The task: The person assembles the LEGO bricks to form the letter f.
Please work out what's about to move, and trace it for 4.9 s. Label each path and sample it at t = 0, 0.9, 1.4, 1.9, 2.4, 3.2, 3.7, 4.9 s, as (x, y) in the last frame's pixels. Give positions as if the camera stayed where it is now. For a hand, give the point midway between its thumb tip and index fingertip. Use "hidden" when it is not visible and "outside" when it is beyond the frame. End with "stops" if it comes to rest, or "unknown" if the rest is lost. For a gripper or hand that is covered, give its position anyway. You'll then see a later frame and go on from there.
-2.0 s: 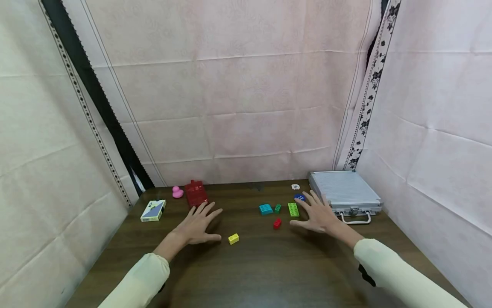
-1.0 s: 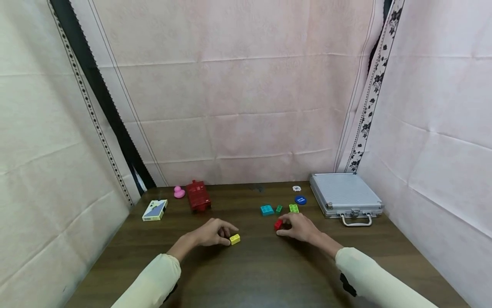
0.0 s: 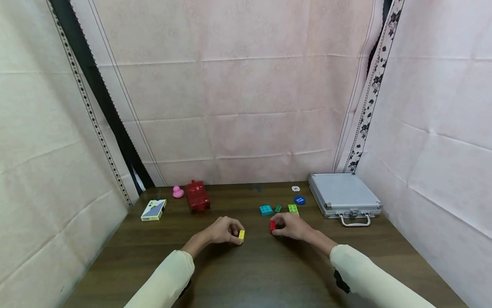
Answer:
red LEGO brick: (272, 226) (246, 226) (245, 228) stops
right hand: (270, 227) (244, 228) (242, 229) (241, 229) (241, 230) (267, 211) (287, 207) (289, 214)

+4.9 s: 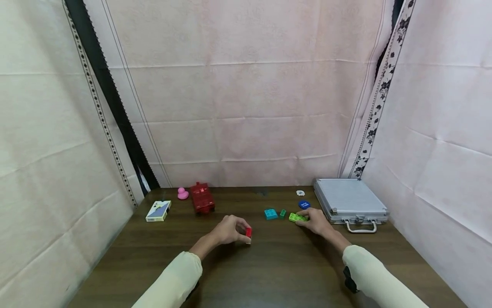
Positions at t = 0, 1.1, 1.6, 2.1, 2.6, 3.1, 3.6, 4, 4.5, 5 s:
lime green LEGO plate: (297, 218) (260, 223) (252, 230) stops
right hand: (294, 218) (258, 225) (249, 231) (247, 230) (247, 231) (260, 220) (278, 211) (281, 213) (280, 213) (275, 212)

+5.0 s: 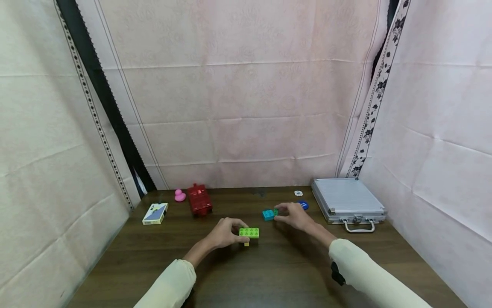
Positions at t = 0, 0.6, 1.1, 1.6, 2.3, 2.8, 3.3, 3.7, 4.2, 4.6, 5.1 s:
small dark green LEGO brick: (275, 212) (259, 217) (250, 225) (247, 228) stops
right hand: (273, 213) (257, 218) (247, 226) (245, 229) (243, 229) (243, 231) (247, 227) (265, 214) (270, 214) (266, 214) (265, 219)

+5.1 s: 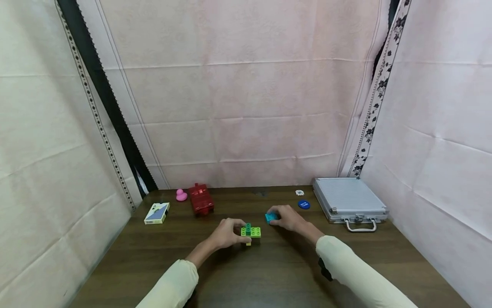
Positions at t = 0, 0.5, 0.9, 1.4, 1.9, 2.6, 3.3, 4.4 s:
turquoise square LEGO brick: (271, 217) (271, 217) (266, 216) (256, 220) (254, 223) (253, 224) (253, 225) (260, 216)
left hand: (248, 233) (248, 233) (248, 233) (248, 233) (249, 234) (249, 234) (249, 234) (254, 219)
right hand: (267, 218) (266, 217) (261, 217) (251, 222) (248, 224) (247, 225) (249, 225) (258, 216)

